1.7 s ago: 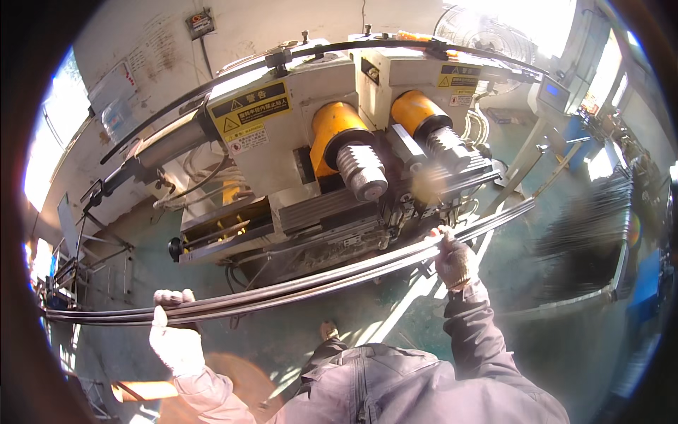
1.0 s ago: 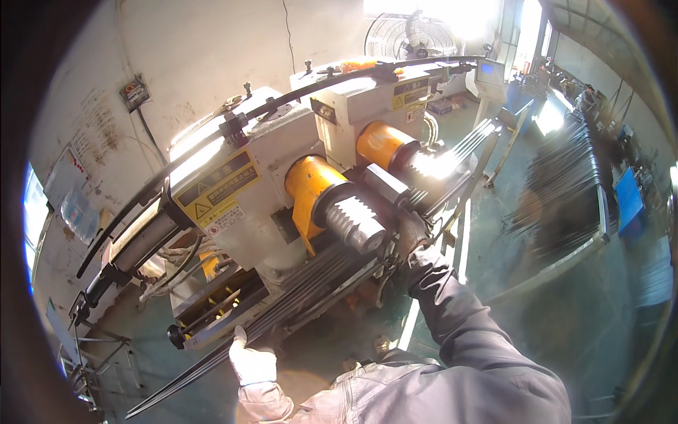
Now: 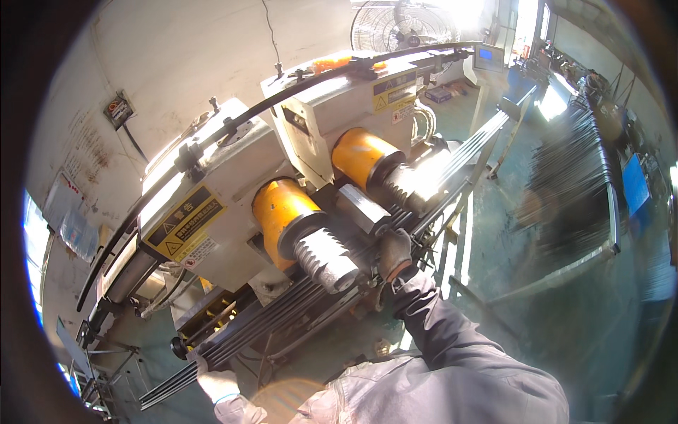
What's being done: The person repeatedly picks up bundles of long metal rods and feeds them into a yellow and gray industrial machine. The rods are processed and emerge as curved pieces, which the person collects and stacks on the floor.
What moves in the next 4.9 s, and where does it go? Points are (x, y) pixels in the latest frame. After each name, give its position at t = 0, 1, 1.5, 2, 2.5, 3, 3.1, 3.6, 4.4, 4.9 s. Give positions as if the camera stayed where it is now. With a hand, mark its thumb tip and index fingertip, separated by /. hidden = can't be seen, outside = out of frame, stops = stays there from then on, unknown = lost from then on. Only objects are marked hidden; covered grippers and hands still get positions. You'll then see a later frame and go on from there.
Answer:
bundle of long metal rods: (366, 252) (267, 309) (153, 380) (145, 345) (363, 240) (363, 240) (363, 240) (367, 246) (371, 245) (367, 251)
left hand: (199, 351)/(204, 342) (170, 386)/(173, 378) (142, 401)/(142, 394) (144, 408)/(148, 397) (269, 379)/(264, 377) (259, 361)/(260, 358) (266, 364)/(267, 359) (189, 380)/(194, 367) (89, 293)/(91, 280) (146, 157)/(152, 142)
right hand: (380, 224)/(378, 230) (415, 308)/(414, 313) (415, 359)/(419, 362) (375, 351)/(383, 349) (415, 313)/(421, 312) (397, 307)/(401, 305) (396, 303)/(400, 301) (395, 230)/(385, 227) (371, 210)/(369, 203) (372, 210)/(366, 200)

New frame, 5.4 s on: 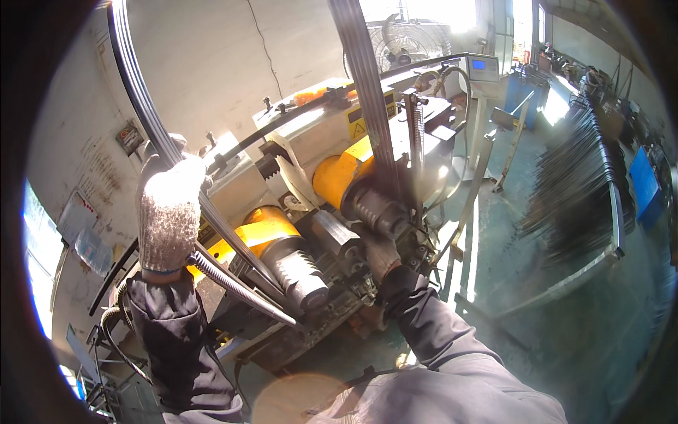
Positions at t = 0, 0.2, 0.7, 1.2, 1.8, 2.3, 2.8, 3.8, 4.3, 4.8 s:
bundle of long metal rods: (350, 265) (350, 263) (349, 263) (348, 262) (349, 264) (351, 263) (354, 259) (622, 279) (604, 199) hidden
left hand: (190, 162)/(185, 148) (194, 162)/(187, 145) (193, 167)/(189, 153) (191, 167)/(194, 162) (176, 193)/(175, 176) (167, 207)/(161, 185) (172, 197)/(166, 180) (434, 383)/(444, 377) (509, 355)/(503, 348) outside
right hand: (360, 237)/(352, 226) (360, 238)/(353, 228) (357, 230)/(354, 228) (354, 232)/(353, 226) (361, 247)/(355, 240) (355, 249)/(351, 242) (354, 246)/(352, 240) (623, 267)/(621, 269) (618, 202)/(616, 209) (508, 347)/(508, 340)

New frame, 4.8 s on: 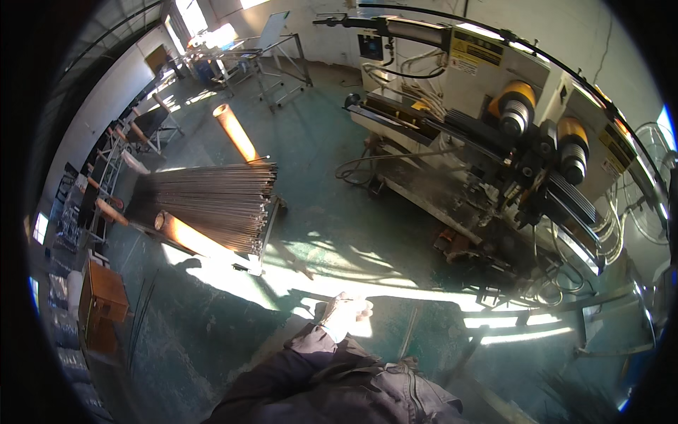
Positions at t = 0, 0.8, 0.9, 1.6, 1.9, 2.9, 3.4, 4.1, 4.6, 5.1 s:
bundle of long metal rods: hidden hidden hidden hidden hidden (200, 188) (192, 183) (234, 194) (303, 178) (440, 150)
left hand: (363, 302)/(365, 297) (167, 215)/(162, 210) (168, 216)/(162, 212) (170, 212)/(168, 210) (169, 211)/(168, 208) (168, 212)/(167, 209) (173, 200)/(170, 200) (221, 183)/(225, 183) (220, 125)/(224, 123) (316, 81)/(322, 80)
right hand: (451, 375)/(456, 375) (281, 193)/(282, 184) (267, 178)/(266, 170) (272, 174)/(278, 176) (260, 178)/(263, 177) (263, 189)/(267, 187) (249, 181)/(260, 181) (346, 221)/(352, 215) (517, 253)/(522, 252) (532, 212)/(531, 210)

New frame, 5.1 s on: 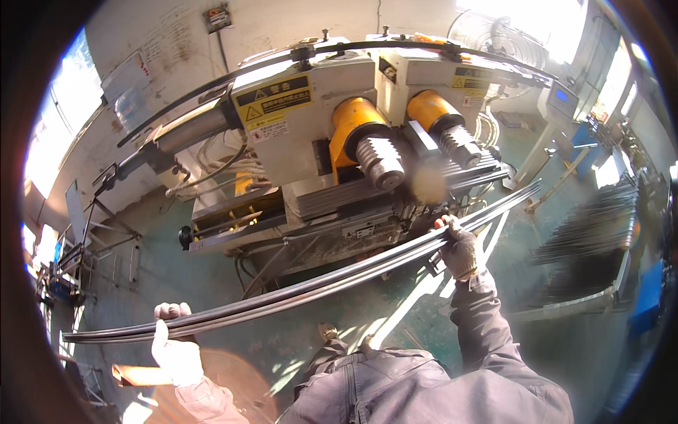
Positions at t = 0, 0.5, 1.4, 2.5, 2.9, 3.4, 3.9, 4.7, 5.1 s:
bundle of long metal rods: (344, 276) (414, 192) (408, 200) (378, 155) (285, 154) (278, 141) (426, 174) stops
left hand: (161, 318)/(164, 308) (216, 238)/(225, 238) (237, 219)/(247, 216) (160, 252)/(166, 244) (129, 260)/(133, 254) (125, 263)/(133, 254) (231, 271)/(232, 270) (233, 245)/(243, 232) (202, 234)/(212, 215)
right hand: (451, 221)/(446, 216) (434, 186)/(434, 170) (427, 177)/(419, 183) (432, 279)/(432, 272) (414, 312)/(413, 318) (392, 302)/(393, 308) (425, 277)/(429, 281) (431, 225)/(427, 226) (442, 177)/(431, 174)

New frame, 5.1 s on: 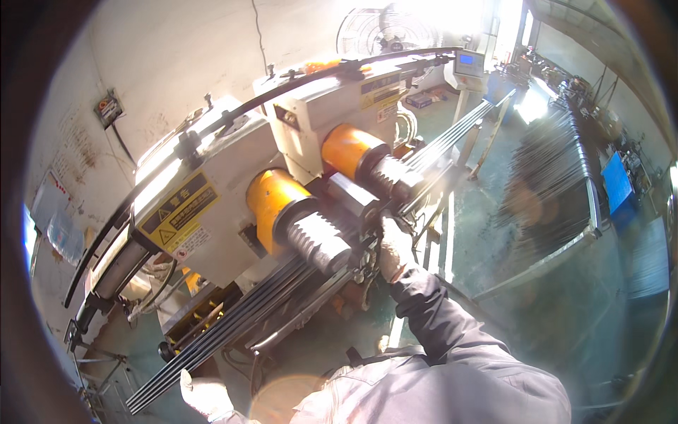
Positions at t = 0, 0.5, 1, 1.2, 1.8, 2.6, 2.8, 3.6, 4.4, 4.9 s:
bundle of long metal rods: (363, 226) (364, 227) (366, 232) (364, 235) (361, 233) (361, 233) (360, 233) (358, 235) (367, 230) (433, 232)
left hand: (184, 372)/(183, 349) (111, 340)/(116, 327) (100, 191)/(93, 180) (161, 129)/(162, 125) (227, 101)/(235, 100) (221, 115)/(232, 98) (236, 105)/(233, 87) (194, 126)/(191, 107) (192, 114)/(183, 104) (166, 232)/(164, 224)
right hand: (386, 215)/(373, 216) (373, 206)/(366, 206) (365, 196)/(361, 191) (365, 200)/(361, 195) (364, 201)/(359, 197) (364, 199)/(361, 193) (362, 200)/(360, 194) (359, 219)/(353, 211) (357, 218)/(351, 214) (401, 229)/(393, 227)

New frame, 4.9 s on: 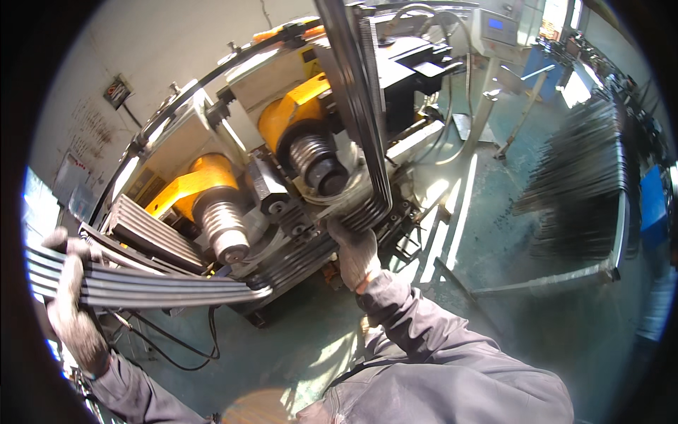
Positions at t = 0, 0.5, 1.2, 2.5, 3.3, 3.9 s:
bundle of long metal rods: (323, 244) (605, 308) (619, 196) hidden hidden hidden
left hand: (66, 255)/(72, 245) (357, 376)/(365, 366) (481, 344)/(475, 334) outside outside outside
right hand: (338, 221)/(331, 216) (605, 291)/(604, 290) (608, 198)/(611, 192) outside outside outside

